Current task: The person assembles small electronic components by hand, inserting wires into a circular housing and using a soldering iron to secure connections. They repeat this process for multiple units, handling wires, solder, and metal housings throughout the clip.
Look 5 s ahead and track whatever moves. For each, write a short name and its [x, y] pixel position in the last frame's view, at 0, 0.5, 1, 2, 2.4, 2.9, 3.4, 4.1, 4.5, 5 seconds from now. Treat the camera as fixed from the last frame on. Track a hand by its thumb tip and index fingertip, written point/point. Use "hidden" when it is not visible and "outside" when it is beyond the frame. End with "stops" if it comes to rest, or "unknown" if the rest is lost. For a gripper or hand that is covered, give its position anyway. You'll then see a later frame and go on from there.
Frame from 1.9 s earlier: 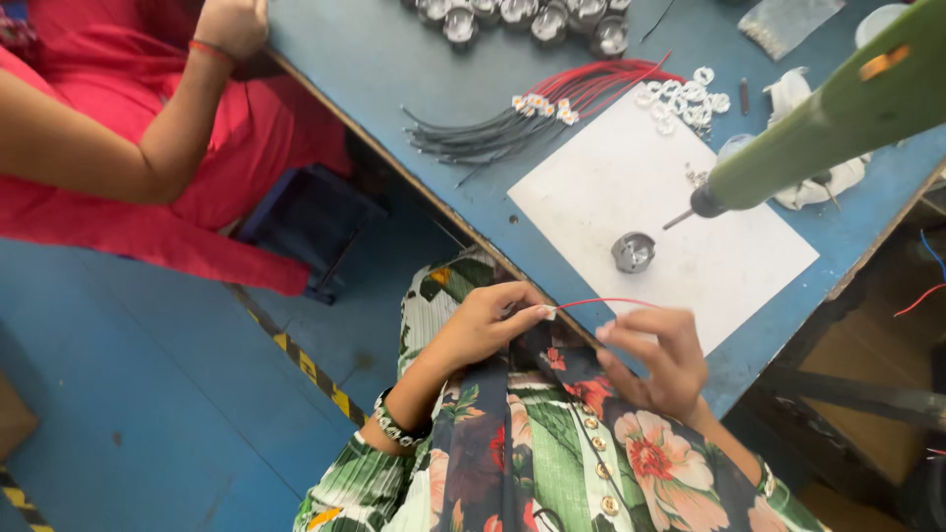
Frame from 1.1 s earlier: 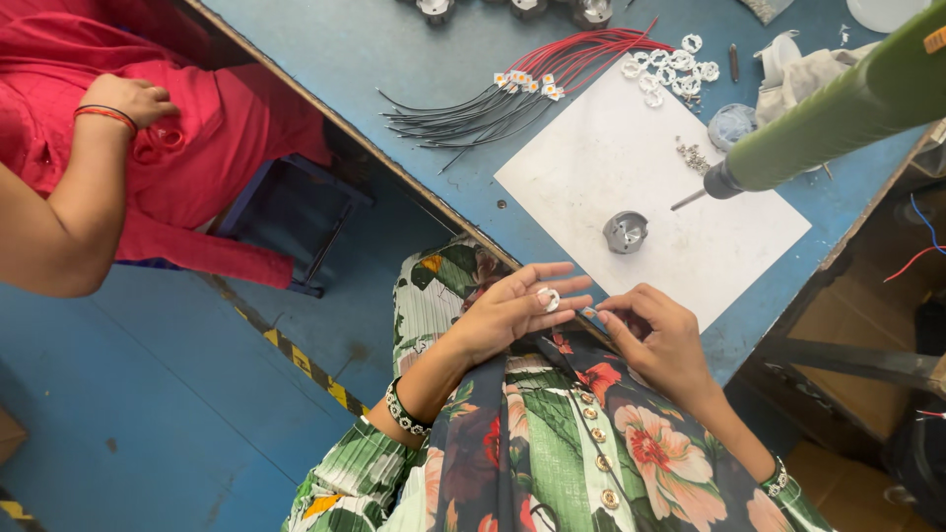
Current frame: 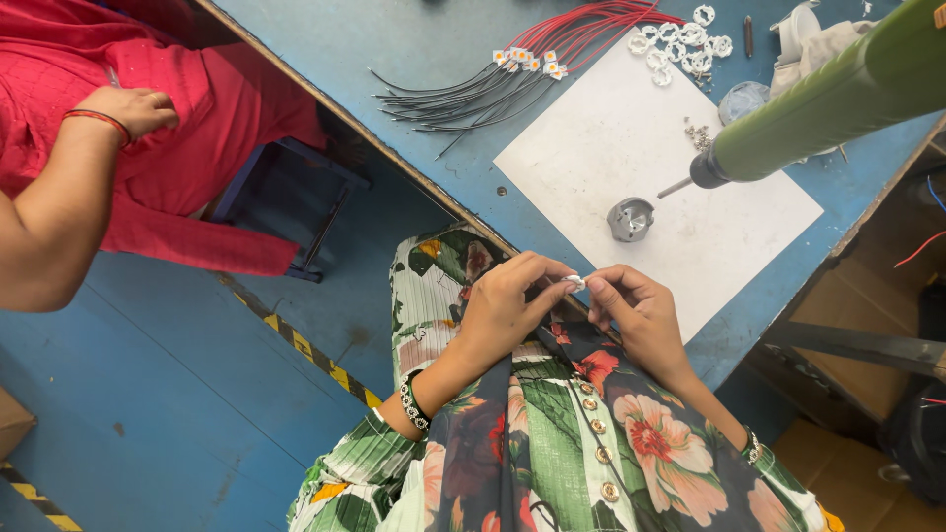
LED chip with red and black wires: [579, 282] [576, 280] [574, 290] [572, 301] [585, 297] [587, 313] [593, 339] [588, 331] [577, 329] [577, 327]
white plastic ring holder: [573, 281] [572, 278] [570, 288] [566, 298] [586, 294] [589, 313] [593, 339] [586, 331] [575, 329] [575, 327]
left hand: [572, 285]/[567, 274] [567, 282]/[564, 270] [561, 287]/[566, 277] [561, 296]/[564, 281] [568, 289]/[573, 270] [565, 318]/[561, 310] [576, 341]/[575, 334] [571, 325]/[570, 324] [559, 329]/[560, 323] [559, 328]/[556, 320]
right hand: [595, 284]/[585, 288] [592, 281]/[582, 283] [586, 300]/[583, 296] [599, 324]/[595, 312] [592, 304]/[588, 300] [595, 311]/[606, 304] [593, 340]/[610, 328] [743, 185]/[761, 175] [772, 121]/[767, 120] [750, 104]/[759, 89]

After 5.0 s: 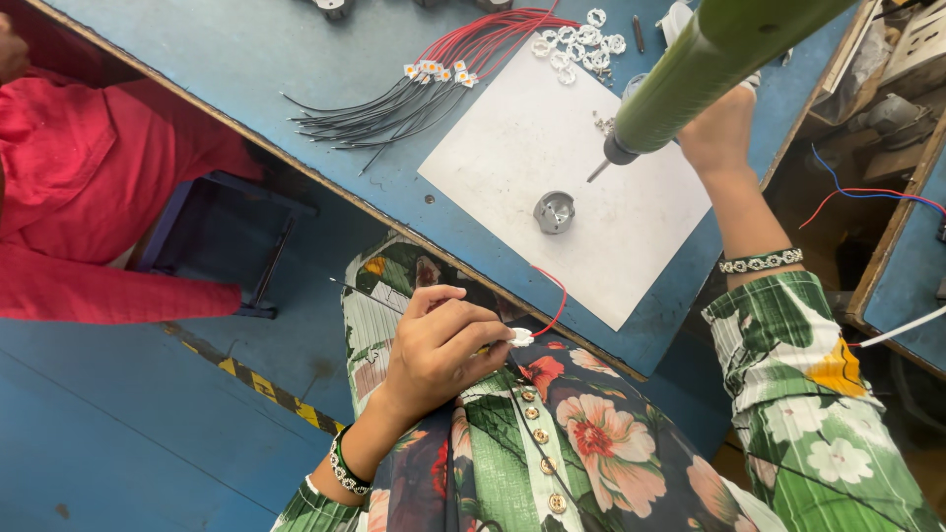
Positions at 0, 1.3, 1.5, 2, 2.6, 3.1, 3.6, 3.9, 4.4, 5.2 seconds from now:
thin applicator stick: hidden hidden hidden hidden [578, 312] [569, 322] [562, 324] stops
right hand: [664, 91]/[671, 76] [690, 109]/[689, 102] [691, 110]/[687, 111] [731, 99]/[727, 103] [621, 310]/[612, 301] [608, 319]/[597, 311] [602, 327]/[594, 316] [599, 328]/[592, 317] [610, 319]/[591, 319] [607, 318]/[591, 317]

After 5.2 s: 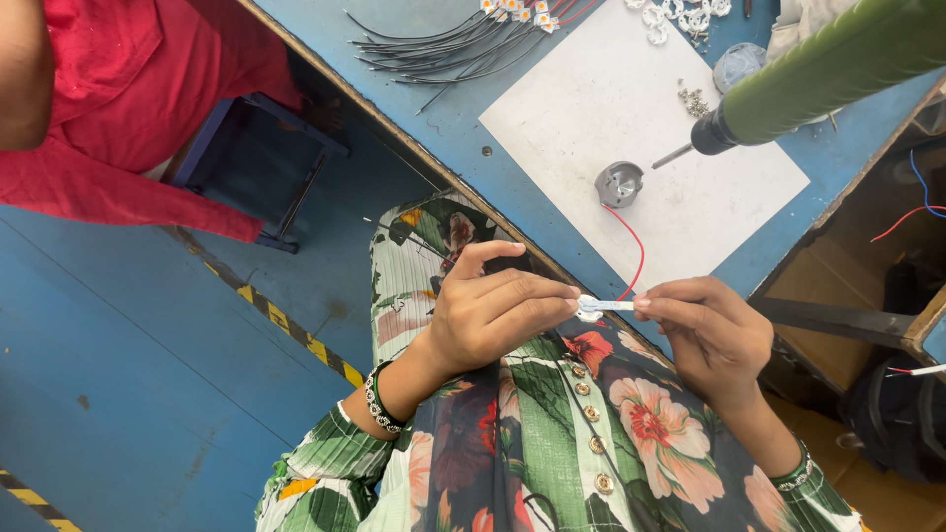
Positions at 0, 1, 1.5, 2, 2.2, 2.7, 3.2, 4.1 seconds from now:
LED chip with red and black wires: [588, 309] [591, 311] [589, 309] [588, 309] [585, 306] [579, 305] [582, 293] [602, 245]
white plastic ring holder: [588, 309] [590, 311] [589, 309] [588, 309] [584, 306] [577, 305] [581, 293] [602, 243]
thin applicator stick: [612, 306] [624, 305] [617, 305] [636, 289] [690, 272] hidden hidden hidden
left hand: [568, 313]/[566, 303] [571, 312]/[567, 307] [570, 313]/[566, 305] [571, 309]/[562, 307] [567, 307]/[554, 309] [564, 307]/[556, 302] [568, 295]/[560, 286] [592, 247]/[588, 244]
right hand: [659, 303]/[646, 298] [664, 294]/[668, 290] [658, 300]/[663, 294] [681, 285]/[681, 278] [741, 269]/[734, 271] [792, 98]/[794, 95] [701, 214]/[707, 188] [618, 253]/[617, 253]

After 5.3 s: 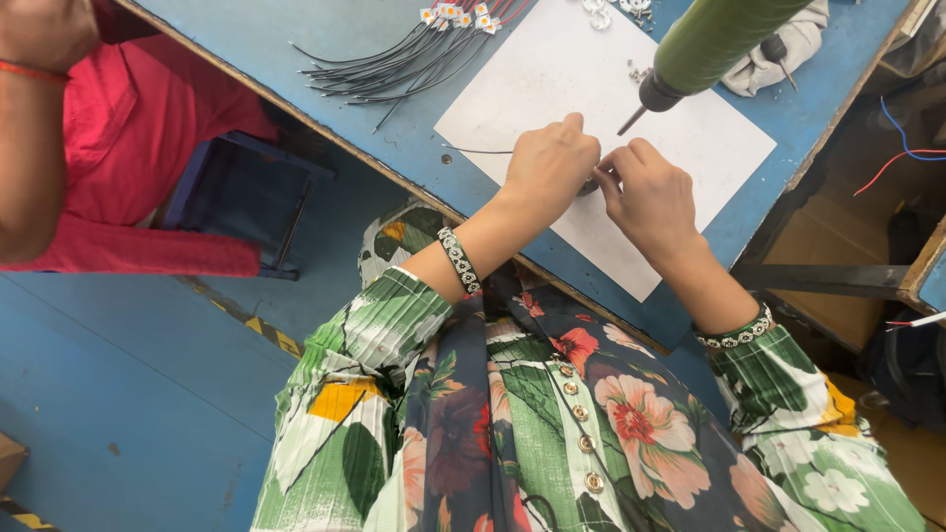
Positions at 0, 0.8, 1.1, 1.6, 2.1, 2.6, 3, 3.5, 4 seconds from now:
LED chip with red and black wires: [590, 173] [601, 173] [602, 170] [596, 171] [596, 185] [587, 174] [582, 186] stops
left hand: [578, 169]/[576, 164] [586, 167]/[586, 164] [584, 167]/[584, 166] [585, 175]/[586, 168] [576, 175]/[583, 171] [561, 188]/[565, 181] [543, 213]/[567, 194] [561, 206]/[560, 205] [556, 207]/[561, 203]
right hand: [596, 174]/[608, 172] [607, 184]/[605, 177] [611, 182]/[607, 180] [612, 178]/[604, 174] [665, 160]/[668, 137] [575, 204]/[587, 154] [571, 213]/[582, 159] [569, 221]/[580, 162] [570, 223]/[573, 165]

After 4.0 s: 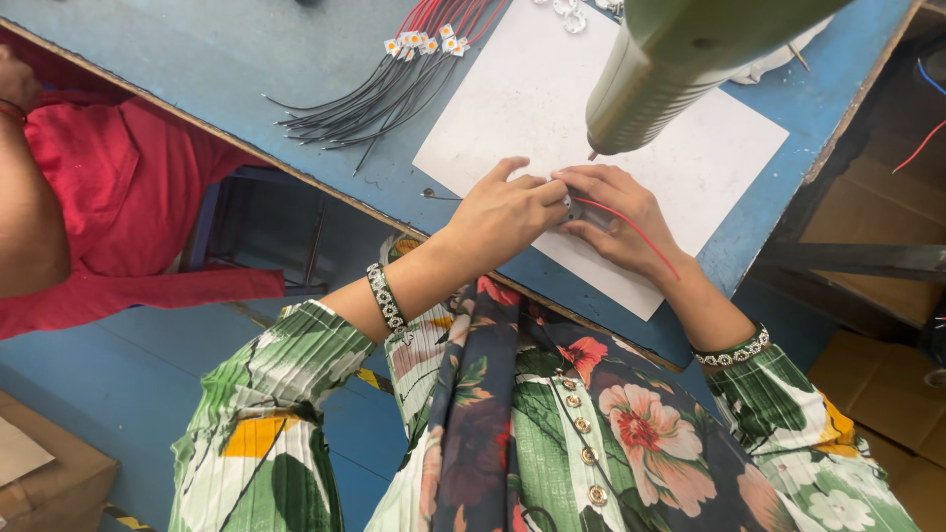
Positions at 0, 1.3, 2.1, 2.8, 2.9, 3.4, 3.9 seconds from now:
left hand: [548, 218]/[553, 214] [536, 210]/[553, 204] [541, 211]/[553, 207] [532, 234]/[552, 207] [529, 231]/[559, 203] [538, 214]/[557, 207] [535, 212]/[557, 201]
right hand: [564, 233]/[558, 176] [654, 97]/[654, 85] [660, 132]/[660, 124] [654, 138]/[660, 135] [652, 138]/[658, 135] [632, 184]/[632, 178] [613, 228]/[606, 211]

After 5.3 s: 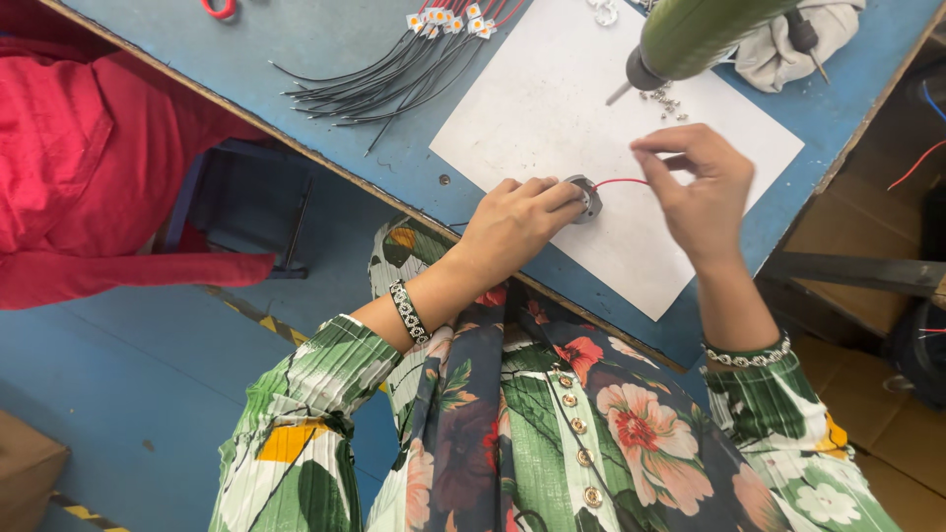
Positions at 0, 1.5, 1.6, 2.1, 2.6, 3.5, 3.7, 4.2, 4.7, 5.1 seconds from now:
LED chip with red and black wires: [585, 197] [579, 191] [579, 191] [582, 189] [583, 184] [587, 182] [588, 182] [590, 183] [589, 183] [584, 176]
white plastic ring holder: [584, 199] [578, 193] [578, 193] [581, 192] [581, 188] [586, 186] [587, 186] [588, 186] [587, 186] [582, 181]
green electric screwdriver: [709, 27] [709, 27] [709, 27] [709, 27] [743, 31] [813, 124] [813, 118] [806, 114] [795, 96] [833, 105]
left hand: [557, 219]/[573, 208] [557, 210]/[572, 197] [556, 210]/[574, 197] [558, 210]/[576, 197] [554, 203]/[571, 196] [559, 200]/[571, 195] [561, 200]/[573, 195] [563, 201]/[571, 196] [563, 202]/[575, 195] [564, 196]/[585, 179]
right hand: [641, 152]/[642, 142] [599, 204]/[596, 189] [601, 204]/[595, 188] [600, 192]/[602, 169] [832, 163]/[849, 18] [937, 261]/[803, 87] [937, 240]/[852, 28] outside/[799, 20] outside/[777, 14] outside/[865, 44]

